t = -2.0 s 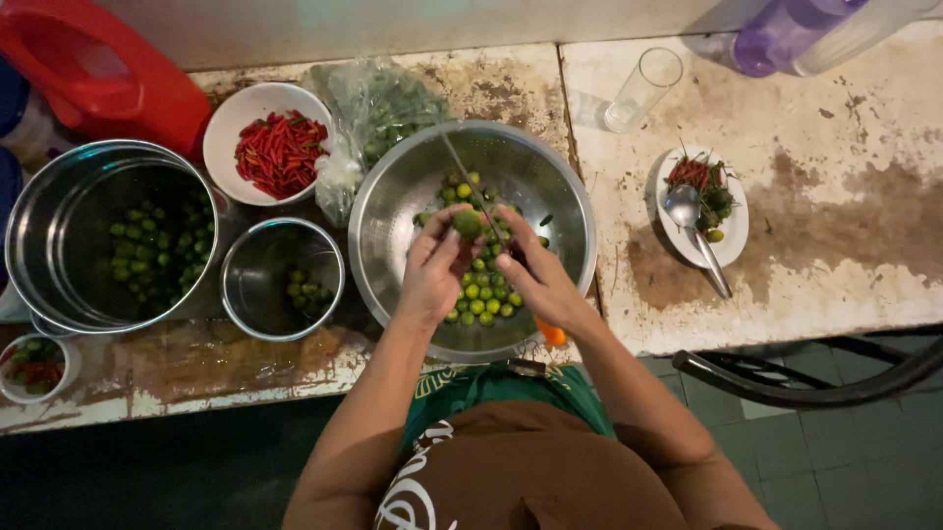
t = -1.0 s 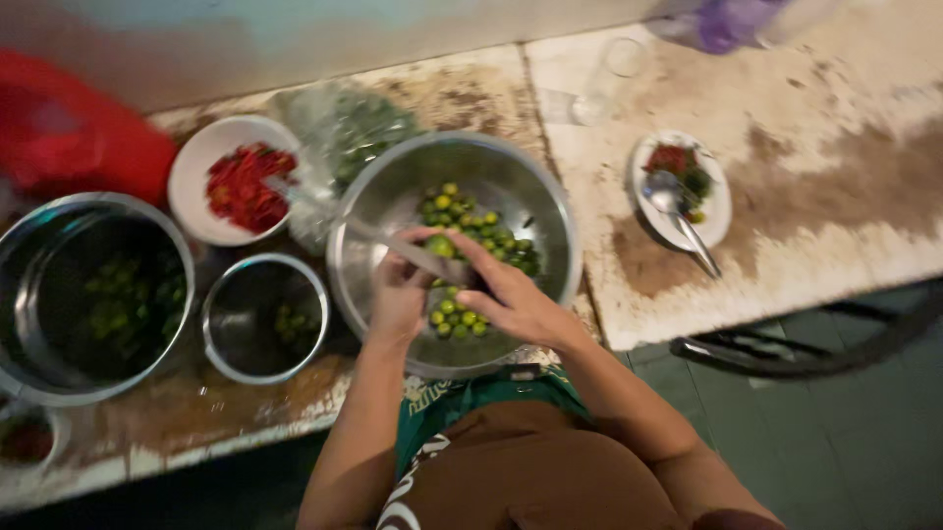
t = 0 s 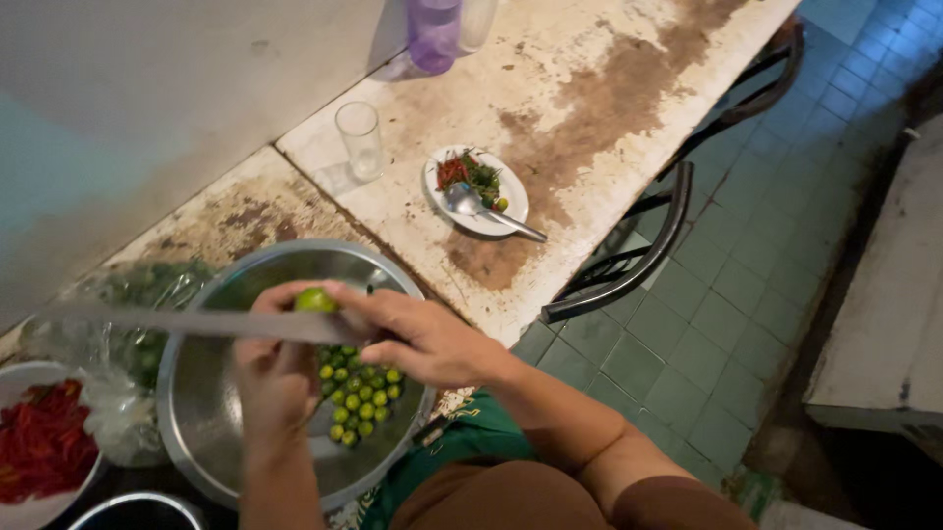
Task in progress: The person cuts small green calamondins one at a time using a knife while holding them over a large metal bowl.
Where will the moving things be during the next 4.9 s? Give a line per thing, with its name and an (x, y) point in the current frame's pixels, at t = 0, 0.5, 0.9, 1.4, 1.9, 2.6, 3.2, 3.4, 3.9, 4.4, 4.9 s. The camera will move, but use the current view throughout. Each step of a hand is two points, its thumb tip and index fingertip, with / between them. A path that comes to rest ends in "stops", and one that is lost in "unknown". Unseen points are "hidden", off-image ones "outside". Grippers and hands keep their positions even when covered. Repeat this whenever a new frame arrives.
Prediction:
long knife with orange handle: (265, 325) (255, 349) (230, 353) (212, 389) (252, 349) (307, 304) (309, 312) (305, 330) (227, 409) (214, 425) (218, 402)
small green calamondin: (314, 303) (299, 326) (272, 354) (234, 419) (166, 502) hidden hidden hidden hidden hidden hidden
small green calamondin: hidden hidden hidden hidden hidden hidden hidden (284, 350) (256, 388) (254, 396) (249, 389)
left hand: (305, 312)/(308, 292) (293, 345)/(284, 326) (281, 371)/(260, 352) (239, 429)/(222, 408) (186, 501)/(158, 486) outside (310, 346)/(299, 341) (291, 360)/(283, 342) (269, 398)/(242, 384) (260, 406)/(240, 394) (257, 402)/(242, 395)
right hand: (365, 360)/(334, 284) (339, 372)/(302, 309) (311, 382)/(274, 339) (257, 397)/(241, 403) (277, 372)/(253, 359) (319, 331)/(303, 312) (327, 340)/(310, 322) (317, 347)/(299, 330) (276, 424)/(244, 376) (280, 429)/(240, 387) (274, 414)/(248, 381)

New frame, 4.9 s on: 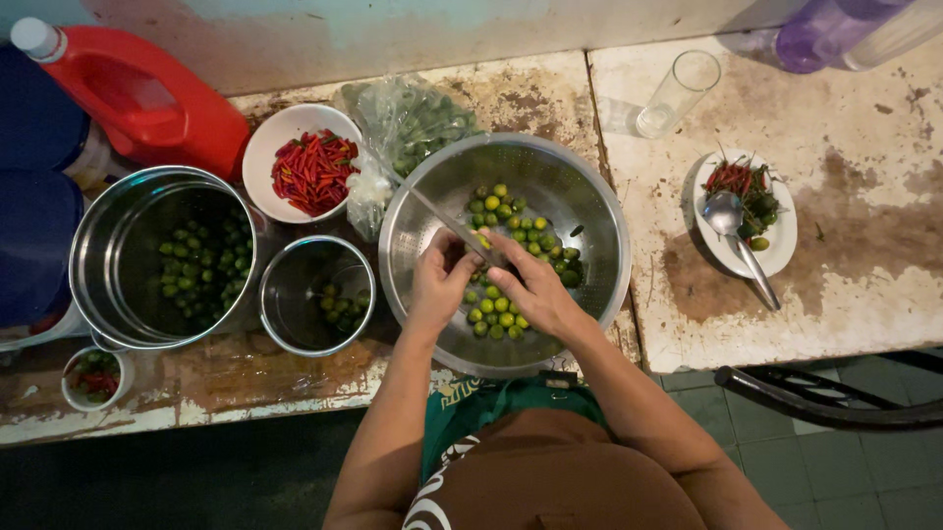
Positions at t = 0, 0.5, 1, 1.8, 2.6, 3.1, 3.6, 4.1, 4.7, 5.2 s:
long knife with orange handle: (464, 234) (467, 234) (451, 233) (475, 207) (521, 214) (518, 197) (498, 202) (451, 238) (434, 242) (442, 234)
small green calamondin: (480, 241) (474, 245) (467, 240) (320, 277) hidden hidden hidden hidden hidden hidden
left hand: (478, 255)/(473, 241) (473, 258)/(467, 243) (462, 251)/(462, 236) (329, 277)/(319, 258) (471, 274)/(471, 264) (473, 254)/(475, 228) (475, 248)/(474, 226) (466, 249)/(462, 230) (464, 248)/(461, 228) (453, 239)/(456, 224)
right hand: (492, 275)/(489, 236) (488, 266)/(485, 236) (480, 264)/(477, 232) (489, 228)/(479, 217) (538, 206)/(491, 214) (524, 226)/(497, 215) (517, 247)/(489, 232) (492, 282)/(484, 226) (487, 283)/(479, 230) (488, 276)/(478, 225)

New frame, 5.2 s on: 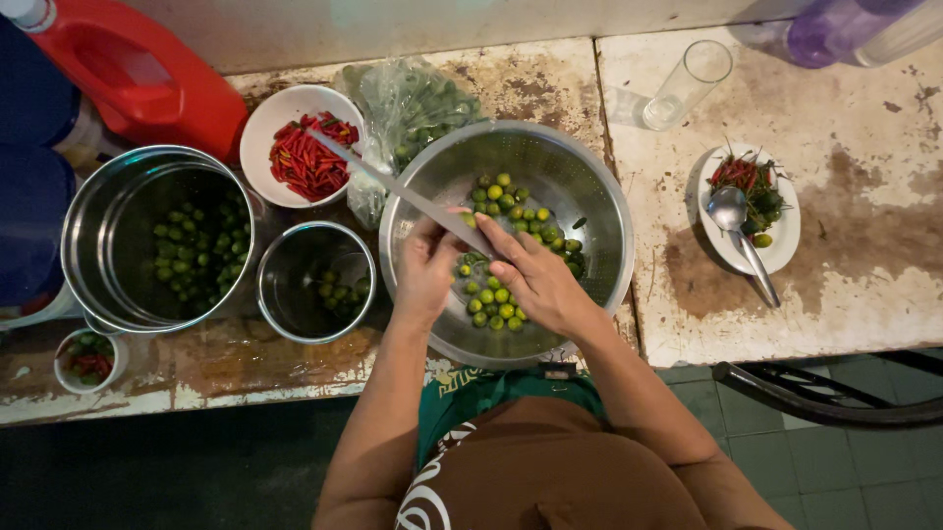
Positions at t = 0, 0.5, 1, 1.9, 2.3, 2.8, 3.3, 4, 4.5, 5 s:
long knife with orange handle: (449, 222) (459, 218) (459, 221) (494, 195) (485, 227) (450, 220) (456, 216) (502, 181) (490, 188) (491, 203)
small green calamondin: (467, 221) (477, 224) (445, 221) hidden hidden hidden hidden hidden hidden hidden
small green calamondin: hidden hidden hidden hidden (472, 225) (471, 221) (472, 217) (339, 250) hidden hidden
left hand: (460, 228)/(463, 213) (474, 238)/(472, 222) (443, 234)/(436, 211) (447, 249)/(448, 239) (474, 237)/(469, 214) (472, 235)/(466, 214) (464, 227)/(468, 214) (346, 256)/(340, 239) (368, 250)/(366, 242) (449, 269)/(452, 266)
right hand: (494, 266)/(486, 215) (490, 258)/(487, 217) (486, 251)/(473, 210) (517, 237)/(501, 209) (499, 252)/(490, 212) (491, 261)/(486, 210) (493, 255)/(486, 211) (521, 225)/(499, 198) (514, 231)/(486, 208) (512, 241)/(490, 219)

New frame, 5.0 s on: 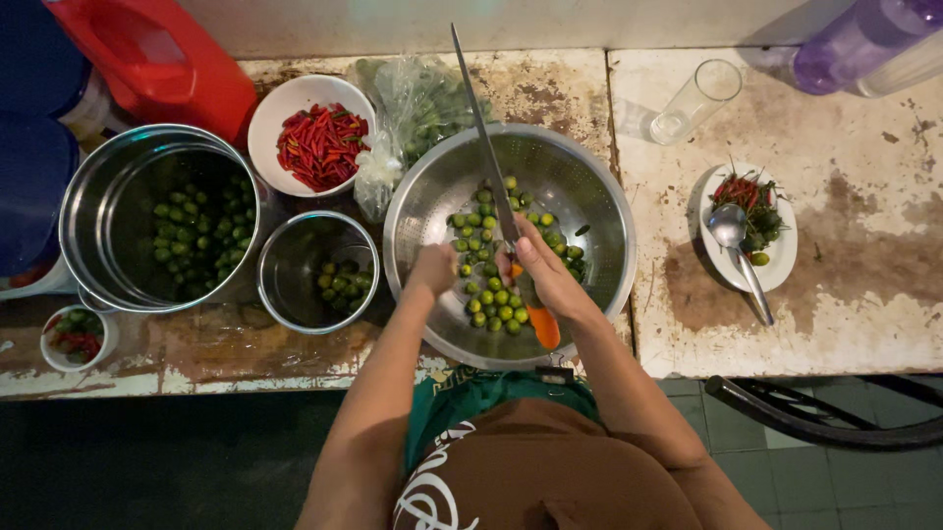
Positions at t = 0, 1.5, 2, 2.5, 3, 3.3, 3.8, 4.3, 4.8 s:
long knife with orange handle: (502, 199) (459, 223) (451, 225) (458, 219) (477, 210) (470, 213) (503, 196) (520, 188) (471, 228)
small green calamondin: hidden (474, 221) (471, 228) (473, 220) (468, 232) (423, 230) hidden hidden hidden
left hand: (451, 264)/(454, 262) (473, 237)/(473, 213) (472, 241)/(465, 220) (465, 231)/(467, 221) (471, 241)/(470, 222) (427, 244)/(425, 225) (401, 238)/(400, 222) (465, 237)/(465, 228) (470, 232)/(470, 209)
right hand: (522, 238)/(499, 215) (489, 267)/(492, 204) (494, 268)/(487, 217) (496, 264)/(488, 222) (505, 241)/(482, 228) (504, 242)/(470, 232) (526, 226)/(502, 209) (539, 224)/(522, 202) (494, 261)/(488, 212)

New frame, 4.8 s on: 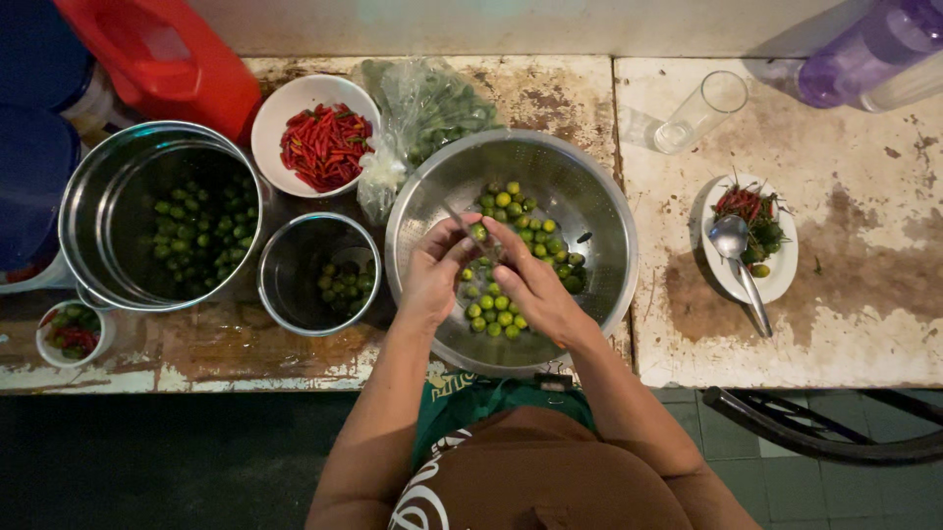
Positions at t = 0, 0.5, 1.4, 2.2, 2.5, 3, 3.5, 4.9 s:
long knife with orange handle: (476, 238) (459, 230) (441, 237) (440, 234) (451, 221) (471, 213) (520, 190) (456, 227)
small green calamondin: (477, 233) (476, 232) (458, 232) (463, 237) (470, 233) (458, 239) (351, 252) hidden
left hand: (474, 242)/(475, 219) (474, 241)/(471, 224) (446, 239)/(450, 226) (456, 246)/(461, 235) (468, 246)/(465, 235) (456, 245)/(457, 230) (359, 255)/(348, 233) (479, 244)/(470, 220)
right hand: (498, 273)/(493, 223) (497, 274)/(492, 222) (487, 277)/(476, 227) (487, 276)/(475, 232) (485, 261)/(477, 225) (501, 239)/(469, 238) (538, 218)/(498, 212) (499, 271)/(494, 218)

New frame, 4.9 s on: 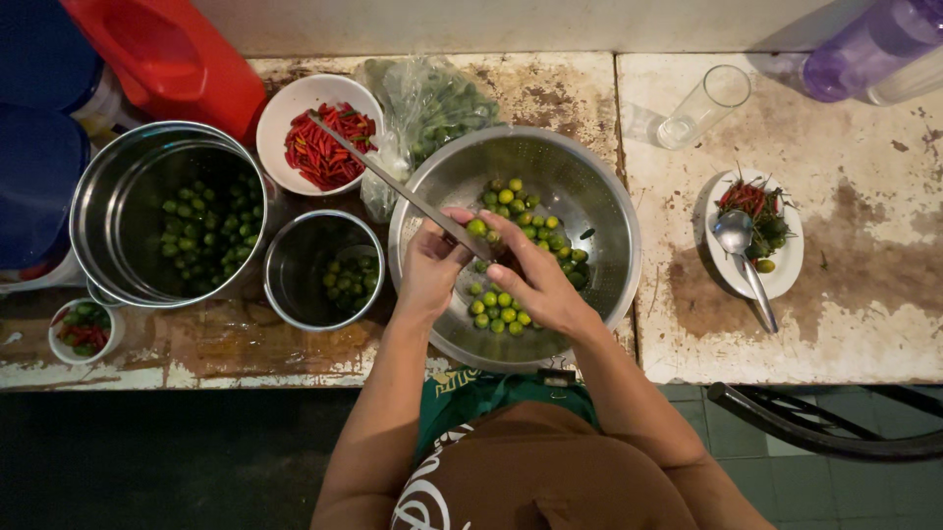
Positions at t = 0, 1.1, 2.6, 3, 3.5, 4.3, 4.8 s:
long knife with orange handle: (451, 227) (454, 224) (516, 191) (487, 231) (455, 224) (456, 223) (476, 238)
small dark green calamondin: hidden hidden hidden (473, 229) (475, 225) (471, 226) (432, 231)
left hand: (475, 243)/(465, 220) (460, 237)/(464, 228) (465, 244)/(473, 235) (479, 240)/(471, 220) (473, 237)/(469, 218) (467, 238)/(468, 220) (442, 247)/(432, 224)
right hand: (494, 270)/(488, 217) (487, 263)/(478, 222) (536, 232)/(507, 211) (499, 253)/(496, 219) (489, 264)/(492, 212) (490, 261)/(483, 220) (492, 258)/(476, 225)

